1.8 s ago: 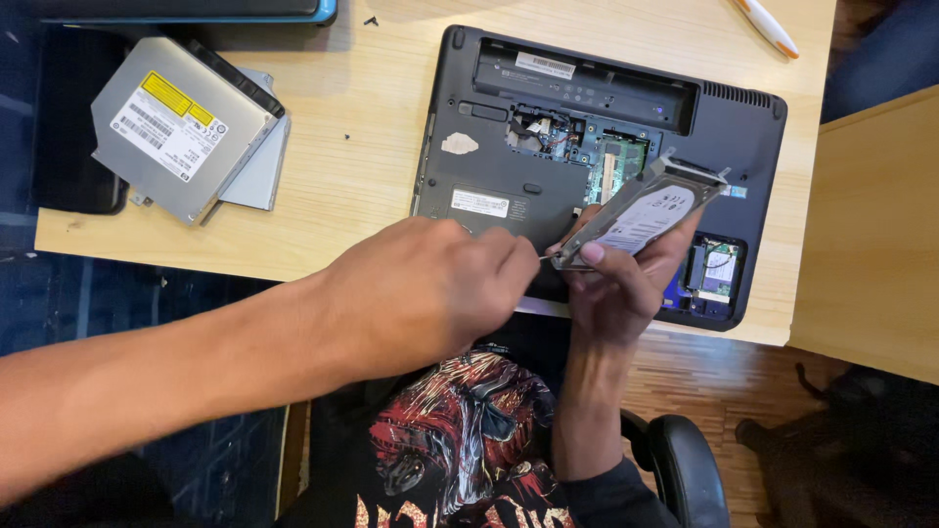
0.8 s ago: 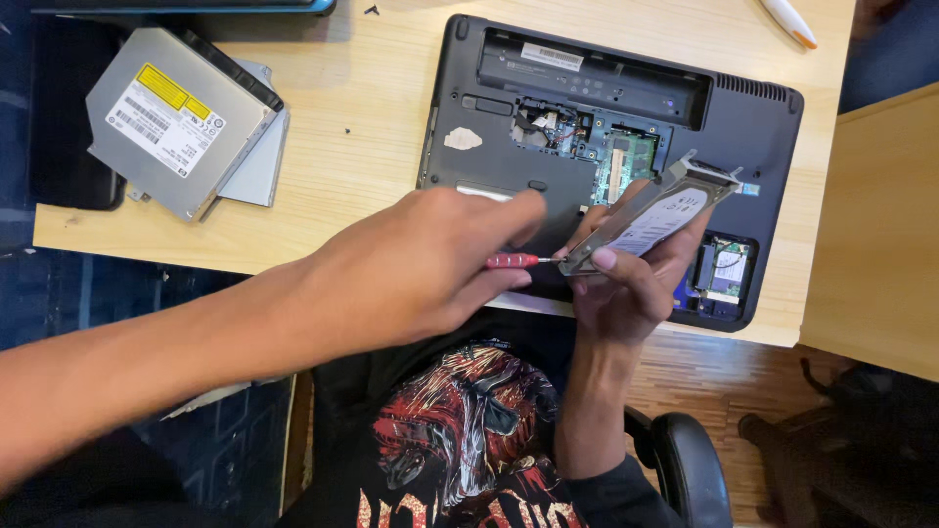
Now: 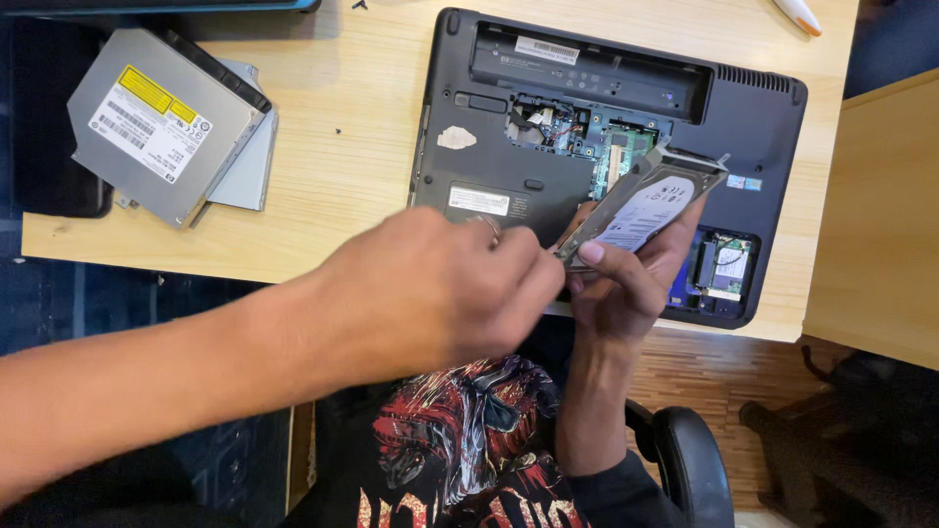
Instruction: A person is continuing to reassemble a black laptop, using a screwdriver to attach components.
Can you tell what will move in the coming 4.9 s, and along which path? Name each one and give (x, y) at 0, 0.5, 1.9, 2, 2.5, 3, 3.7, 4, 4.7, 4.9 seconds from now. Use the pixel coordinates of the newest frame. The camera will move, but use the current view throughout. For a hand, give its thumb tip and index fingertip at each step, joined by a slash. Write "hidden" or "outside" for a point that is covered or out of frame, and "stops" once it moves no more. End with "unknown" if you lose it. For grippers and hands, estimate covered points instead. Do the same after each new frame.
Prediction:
silver hard drive in metal caddy: (643, 210) (644, 211) (627, 200) (635, 206) (635, 196) (631, 193) (630, 184) (641, 184) (641, 164) (648, 161)
small red screwdriver: (534, 262) (533, 264) (541, 254) (542, 266) (539, 250) (532, 245) (523, 231) (469, 209) (485, 229) (485, 229)
left hand: (507, 270)/(511, 271) (523, 275)/(487, 277) (466, 282)/(488, 269) (536, 254)/(462, 300) (529, 250)/(477, 259) (523, 241)/(472, 248) (521, 229)/(462, 244) (492, 221)/(454, 220) (479, 228)/(475, 220) (476, 227)/(473, 219)
right hand: (589, 246)/(675, 157) (597, 246)/(649, 190) (585, 238)/(632, 162) (600, 249)/(635, 171) (587, 237)/(637, 162) (583, 233)/(637, 160) (585, 220)/(647, 149) (596, 210)/(651, 145) (617, 195)/(696, 129) (658, 200)/(712, 110)

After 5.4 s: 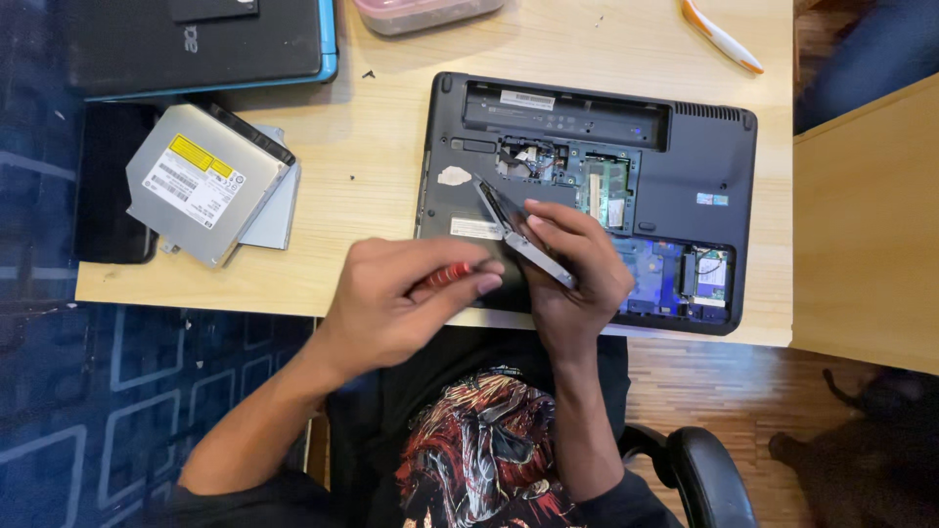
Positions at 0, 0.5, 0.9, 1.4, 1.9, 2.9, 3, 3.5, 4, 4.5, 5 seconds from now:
silver hard drive in metal caddy: (524, 238) (506, 238) (503, 236) (496, 233) (500, 236) (505, 252) (507, 258) (515, 239) (501, 245) stops
small red screwdriver: (449, 274) (460, 261) (458, 255) (458, 242) (434, 227) (435, 219) (441, 216) (449, 190) (436, 195) (437, 186) (438, 186)
left hand: (491, 273)/(500, 261) (466, 246)/(477, 235) (460, 246)/(477, 235) (452, 242)/(474, 232) (461, 241)/(460, 230) (471, 230)/(471, 231) (475, 224)/(475, 227) (475, 206)/(475, 207) (460, 212)/(455, 215) stops
right hand: (514, 224)/(527, 227) (505, 226)/(508, 222) (503, 232)/(505, 221) (506, 232)/(502, 224) (525, 233)/(505, 227) (506, 238)/(505, 234) (504, 243)/(507, 241) (496, 248)/(533, 237) (487, 249)/(507, 243) stops

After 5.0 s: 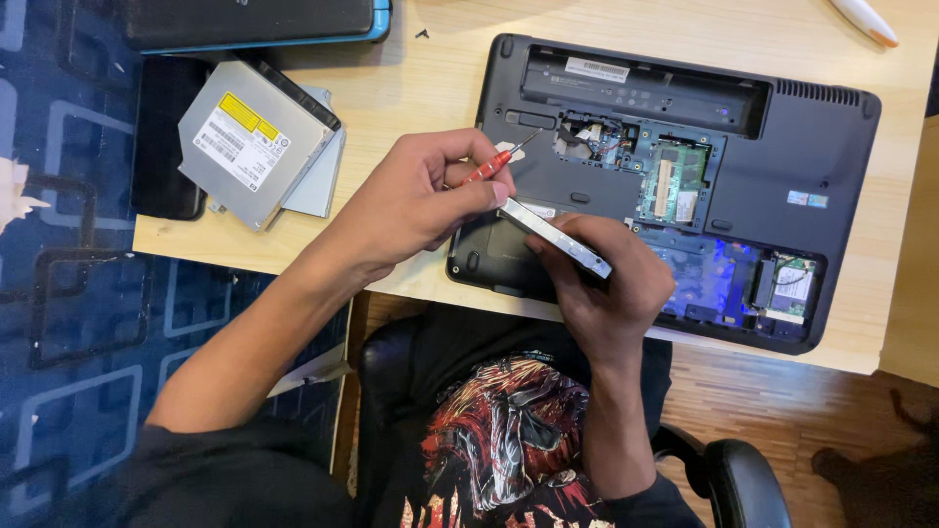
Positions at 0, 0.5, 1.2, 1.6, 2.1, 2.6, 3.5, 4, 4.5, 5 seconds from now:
silver hard drive in metal caddy: (550, 236) (547, 231) (545, 232) (544, 232) (547, 249) (543, 245) (572, 260) (570, 261) (581, 262) hidden
small red screwdriver: (489, 167) (473, 127) (428, 188) (437, 183) hidden hidden hidden hidden hidden hidden
left hand: (510, 192)/(503, 197) (467, 131)/(462, 139) (461, 197)/(433, 203) (462, 191)/(421, 197) (464, 179)/(460, 210) (415, 184)/(436, 217) (511, 244)/(446, 274) (486, 210)/(477, 238) (502, 228)/(482, 247) (531, 213)/(504, 254)
right hand: (535, 236)/(556, 234) (535, 235)/(560, 231) (534, 236)/(556, 234) (533, 238)/(555, 234) (525, 243)/(551, 239) (526, 243)/(553, 239) (564, 249)/(558, 228) (544, 241)/(551, 233) (549, 239)/(558, 237) (578, 242)/(590, 277)

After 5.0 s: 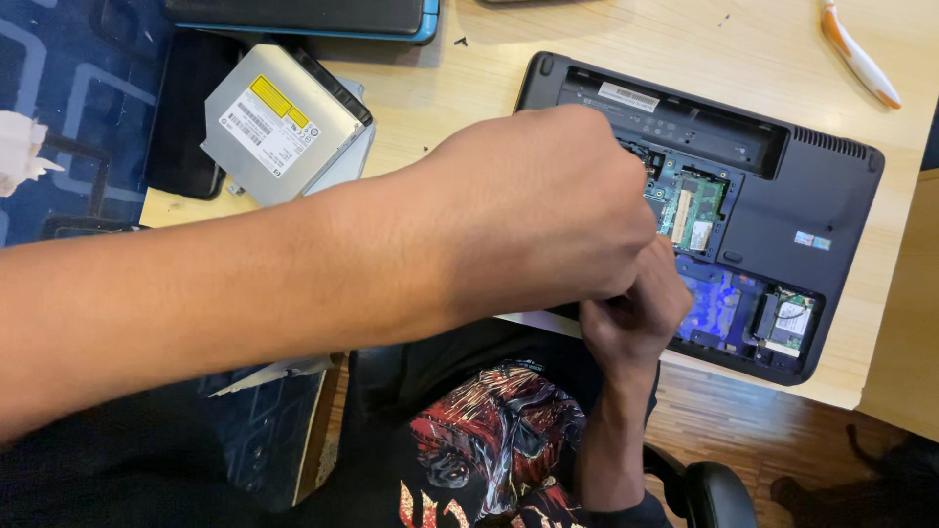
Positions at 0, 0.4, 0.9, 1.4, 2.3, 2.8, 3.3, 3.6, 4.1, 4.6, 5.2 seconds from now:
silver hard drive in metal caddy: hidden hidden hidden hidden hidden hidden (591, 243) (584, 256) (570, 241) (576, 230) (587, 261)
left hand: (573, 225)/(541, 261) (570, 212)/(549, 245) (575, 221)/(552, 260) (584, 217)/(552, 246) (583, 218)/(564, 239) (542, 180)/(567, 169) (526, 194)/(539, 218) (518, 199)/(523, 239) (484, 206)/(499, 224) (492, 213)/(506, 210) (553, 217)/(538, 245)
right hand: (604, 257)/(613, 292) (583, 263)/(607, 282) (578, 250)/(614, 274) (583, 245)/(622, 272) (573, 238)/(603, 265) (558, 215)/(567, 233) (553, 214)/(602, 257) (561, 229)/(602, 268) (558, 230)/(561, 232) (552, 215)/(567, 212) (585, 243)/(599, 269)

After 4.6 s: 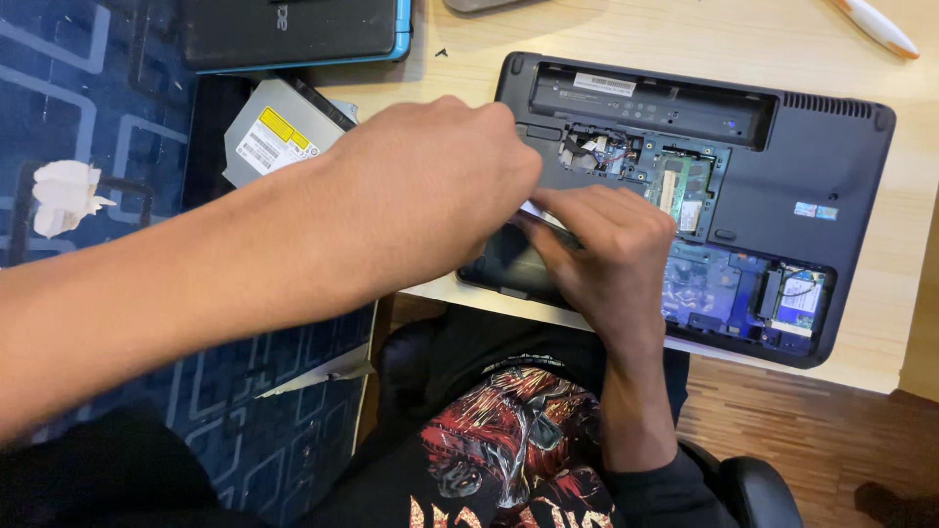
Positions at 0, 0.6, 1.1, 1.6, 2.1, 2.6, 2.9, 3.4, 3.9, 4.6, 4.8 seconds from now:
silver hard drive in metal caddy: (543, 219) (557, 249) (539, 232) (537, 229) (534, 226) (551, 246) (542, 243) (527, 237) (540, 244) (557, 254) (550, 249)
left hand: (459, 210)/(472, 205) (513, 208)/(503, 236) (483, 194)/(466, 220) (505, 222)/(492, 253) (483, 182)/(488, 194) (508, 205)/(501, 233) (520, 238)/(481, 257) (458, 228)/(464, 226) (523, 232)/(474, 266) (523, 199)/(511, 227) (521, 213)/(486, 255)
right hand: (519, 206)/(531, 202) (556, 231)/(568, 255) (509, 220)/(527, 225) (569, 229)/(578, 254) (504, 221)/(517, 211) (542, 218)/(569, 256) (540, 215)/(571, 260) (507, 224)/(514, 224) (547, 221)/(583, 261) (564, 238)/(574, 260) (548, 211)/(582, 261)

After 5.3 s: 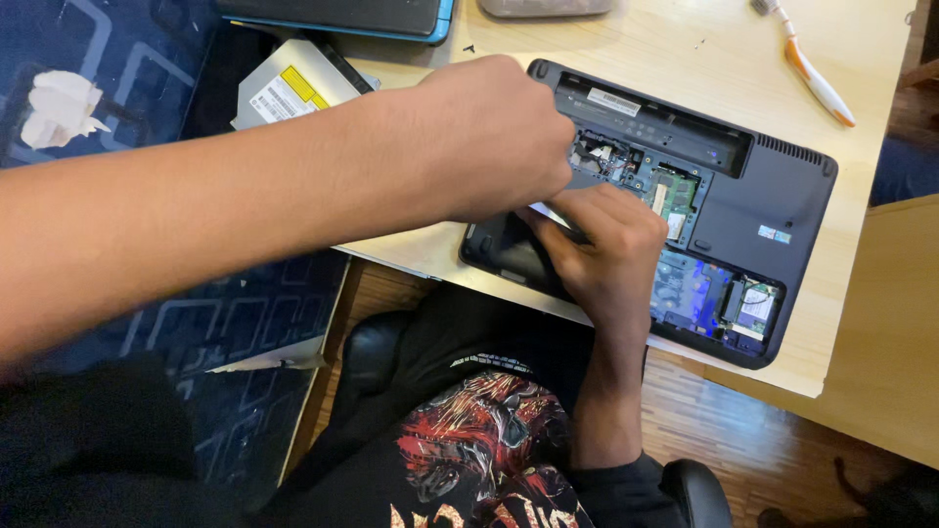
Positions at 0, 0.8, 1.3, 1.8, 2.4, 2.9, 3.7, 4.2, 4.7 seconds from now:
silver hard drive in metal caddy: (553, 217) (561, 216) (565, 215) (582, 234) (629, 253) (600, 226) (662, 276) (607, 290) (589, 291)
small red screwdriver: hidden hidden (482, 96) (425, 127) (612, 244) (651, 282) (644, 258) (647, 212) (659, 207)
left hand: (510, 169)/(502, 183) (554, 204)/(529, 222) (472, 125)/(450, 90) (423, 134)/(421, 130) (608, 236)/(616, 233) (637, 273)/(656, 269) (662, 260)/(690, 263) (682, 230)/(675, 225) (682, 220)/(689, 221)
right hand: (530, 207)/(536, 200) (569, 206)/(594, 250) (556, 224)/(573, 197) (570, 240)/(600, 216) (593, 242)/(618, 236) (597, 239)/(612, 242) (614, 247)/(625, 253) (619, 295)/(653, 265) (588, 289)/(627, 251)

